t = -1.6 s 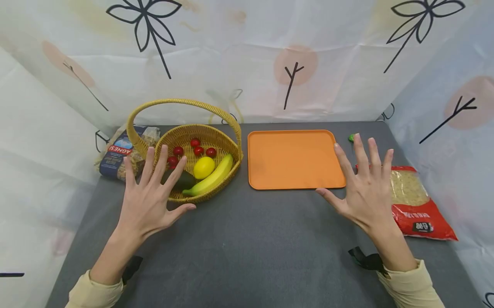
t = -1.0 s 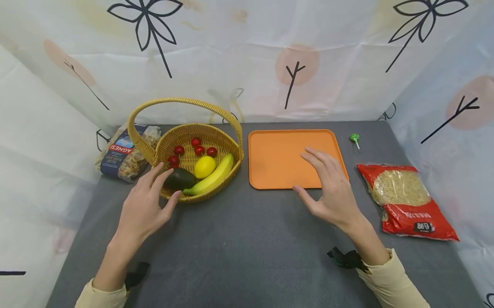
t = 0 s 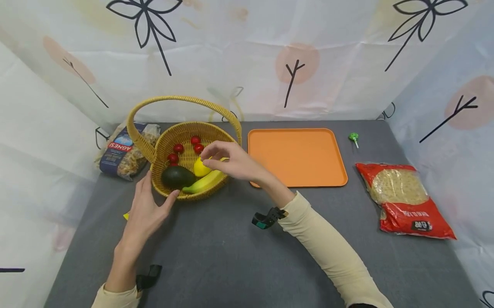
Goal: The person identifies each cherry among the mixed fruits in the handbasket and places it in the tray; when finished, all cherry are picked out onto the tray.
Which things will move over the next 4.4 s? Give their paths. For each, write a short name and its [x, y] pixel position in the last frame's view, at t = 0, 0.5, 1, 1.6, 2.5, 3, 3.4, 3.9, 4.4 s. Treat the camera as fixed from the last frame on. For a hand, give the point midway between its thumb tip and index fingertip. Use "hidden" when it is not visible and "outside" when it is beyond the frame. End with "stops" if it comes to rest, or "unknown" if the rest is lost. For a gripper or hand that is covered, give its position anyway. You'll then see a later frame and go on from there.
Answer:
red cherry: [198, 149] [198, 149] [198, 149] [196, 148] [191, 147] [190, 146] [194, 143] [193, 146] [216, 161]
right hand: [201, 161] [190, 146] [192, 143] [193, 146] [187, 148] [185, 147] [186, 144] [187, 148] [212, 165]

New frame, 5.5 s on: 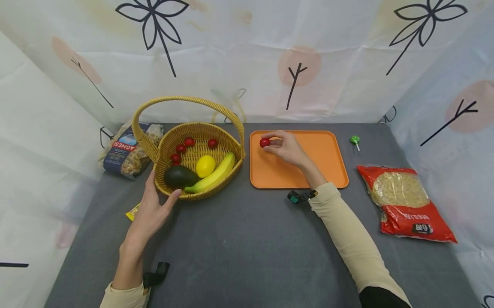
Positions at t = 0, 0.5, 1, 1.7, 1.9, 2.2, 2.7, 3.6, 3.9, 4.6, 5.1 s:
red cherry: [212, 144] [212, 144] [212, 144] [212, 144] [212, 144] [212, 144] hidden hidden hidden [201, 150] [200, 148]
right hand: [262, 144] [258, 142] [259, 140] [261, 138] [255, 145] [233, 159] [193, 152] [194, 143] [197, 143] [197, 149] [195, 148]

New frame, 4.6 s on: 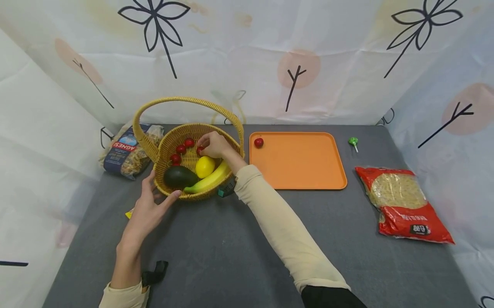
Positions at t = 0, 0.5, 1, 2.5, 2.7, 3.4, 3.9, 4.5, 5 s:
red cherry: [201, 151] [199, 149] [194, 141] [261, 148] [274, 140] [278, 142] [275, 141] stops
right hand: [197, 149] [195, 149] [189, 142] [258, 152] [270, 143] [275, 141] [272, 140] [273, 132] [254, 147]

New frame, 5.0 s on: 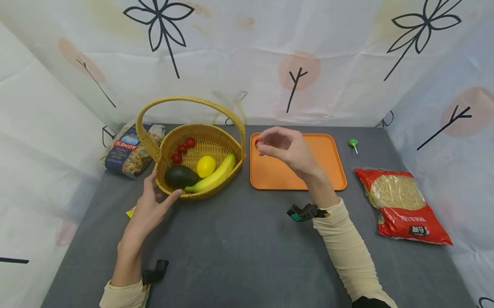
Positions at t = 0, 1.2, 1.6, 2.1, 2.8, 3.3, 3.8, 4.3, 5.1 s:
red cherry: [178, 165] hidden hidden hidden [172, 167] [170, 168] [178, 157] [190, 145] [253, 154]
right hand: [256, 147] [166, 155] [166, 158] [170, 161] [168, 162] [166, 164] [169, 152] [185, 145] [253, 154]

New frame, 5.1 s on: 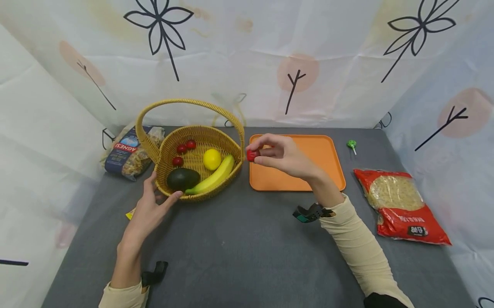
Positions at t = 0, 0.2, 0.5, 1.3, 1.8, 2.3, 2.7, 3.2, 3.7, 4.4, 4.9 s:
red cherry: [252, 155] [271, 152] [290, 147] stops
right hand: [252, 156] [268, 153] [286, 147] [292, 144] [295, 138] [276, 138] [237, 153] [186, 156] [173, 154] [168, 162] [168, 162]

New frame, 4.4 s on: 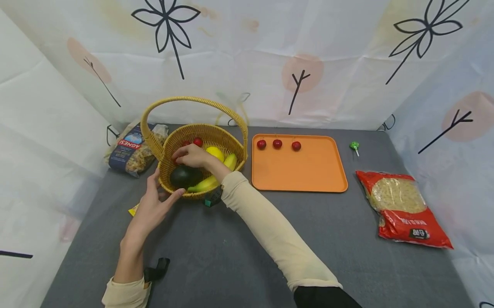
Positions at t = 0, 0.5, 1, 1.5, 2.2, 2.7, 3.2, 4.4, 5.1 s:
red cherry: [179, 160] [176, 158] [180, 147] [199, 149] [276, 149] [267, 159] [262, 164] stops
right hand: [172, 160] [172, 160] [174, 147] [193, 148] [269, 151] [263, 160] [256, 166] [250, 157] [194, 143]

